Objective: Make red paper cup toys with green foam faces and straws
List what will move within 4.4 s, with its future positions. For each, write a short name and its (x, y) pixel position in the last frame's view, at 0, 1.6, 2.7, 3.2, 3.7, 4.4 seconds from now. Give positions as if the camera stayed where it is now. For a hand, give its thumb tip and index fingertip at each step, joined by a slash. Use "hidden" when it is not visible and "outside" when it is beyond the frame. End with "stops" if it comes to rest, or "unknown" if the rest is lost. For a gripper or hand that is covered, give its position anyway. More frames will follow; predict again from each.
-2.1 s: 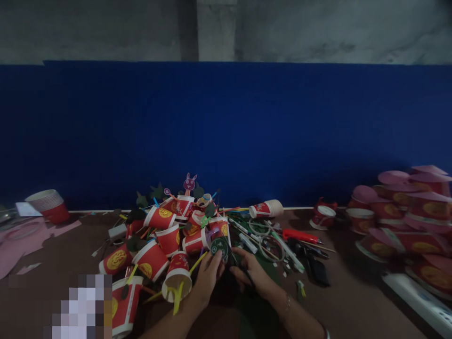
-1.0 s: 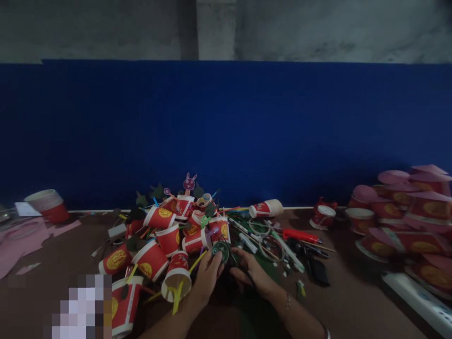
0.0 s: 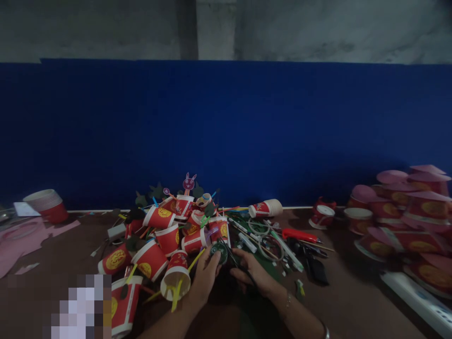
round green foam face: (219, 251) (220, 252) (234, 269) (248, 306) stops
black-handled scissors: (235, 262) (236, 262) (245, 246) (257, 244) (258, 253) (260, 253)
left hand: (221, 252)/(217, 247) (222, 251)/(218, 246) (236, 268)/(235, 275) (227, 272)/(234, 265) (230, 283)/(244, 279) (241, 286)/(245, 274)
right hand: (228, 271)/(228, 253) (228, 273)/(226, 255) (235, 252)/(238, 245) (256, 253)/(258, 249) stops

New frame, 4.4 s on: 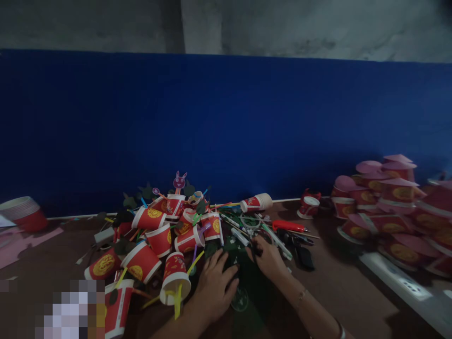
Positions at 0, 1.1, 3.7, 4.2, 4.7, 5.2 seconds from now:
right hand: (249, 248)/(250, 245) (246, 260)/(250, 253) (239, 258)/(228, 244) (243, 258)/(234, 244) (245, 284)/(245, 271) (249, 258)/(252, 263)

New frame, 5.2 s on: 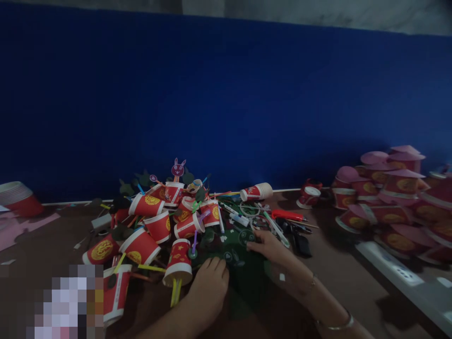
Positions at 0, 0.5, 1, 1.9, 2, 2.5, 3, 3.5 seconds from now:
red paper cup with yellow straws: (179, 263) (179, 263) (179, 263) (178, 262) (176, 261) (166, 265) stops
left hand: (223, 284)/(227, 272) (230, 285)/(231, 270) (238, 298)/(236, 284) (224, 277)/(225, 255) (222, 275)/(221, 251) (218, 270)/(216, 250) (222, 277)/(228, 260) (234, 289)/(236, 283)
right hand: (247, 245)/(250, 250) (245, 241)/(242, 235) (238, 254)/(223, 249) (237, 229)/(220, 221) (238, 227)/(221, 219) (244, 215)/(232, 213) (253, 214)/(242, 209) (253, 217)/(244, 211)

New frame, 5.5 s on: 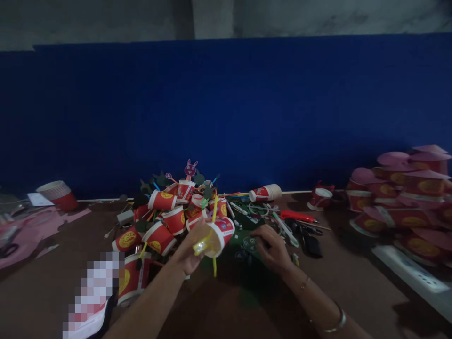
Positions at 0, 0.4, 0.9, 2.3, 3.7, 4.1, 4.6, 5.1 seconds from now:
red paper cup with yellow straws: (218, 234) (236, 255) (235, 257) (216, 269) (219, 262) stops
left hand: (205, 219)/(214, 217) (226, 225)/(235, 231) (234, 241)/(240, 242) (218, 238)/(221, 234) (227, 213)/(231, 205) (233, 218)/(233, 218) (233, 223)/(234, 225) (235, 225)/(234, 227)
right hand: (258, 238)/(252, 239) (239, 266)/(237, 235) (230, 278)/(227, 242) (275, 228)/(271, 230) (241, 223)/(237, 225) (239, 220)/(240, 231) (241, 223)/(249, 238) (242, 226)/(239, 234)

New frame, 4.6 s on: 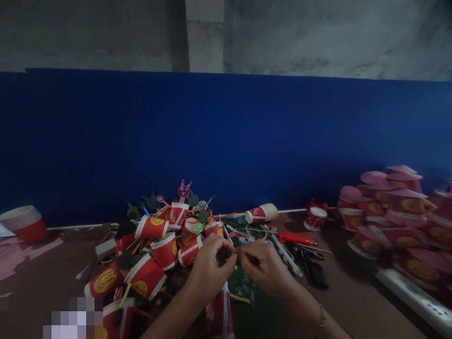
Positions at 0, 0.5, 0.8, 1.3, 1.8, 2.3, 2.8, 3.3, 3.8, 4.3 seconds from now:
small strip of white tape: (236, 250) (235, 251) (235, 250) (236, 240) (230, 235) (228, 242) hidden hidden hidden hidden
left hand: (232, 254)/(233, 256) (234, 256)/(233, 259) (232, 252)/(232, 258) (219, 241)/(220, 245) (218, 233)/(225, 246) (219, 241)/(225, 238) (212, 263)/(221, 244) (215, 265)/(223, 248) (218, 272)/(224, 248) (218, 268)/(224, 246)
right hand: (240, 253)/(251, 272) (242, 257)/(240, 267) (242, 255)/(240, 267) (244, 240)/(248, 258) (240, 241)/(237, 243) (234, 250)/(234, 254) (221, 268)/(223, 271) (222, 273)/(223, 274) (223, 271)/(224, 272) (220, 272)/(225, 268)

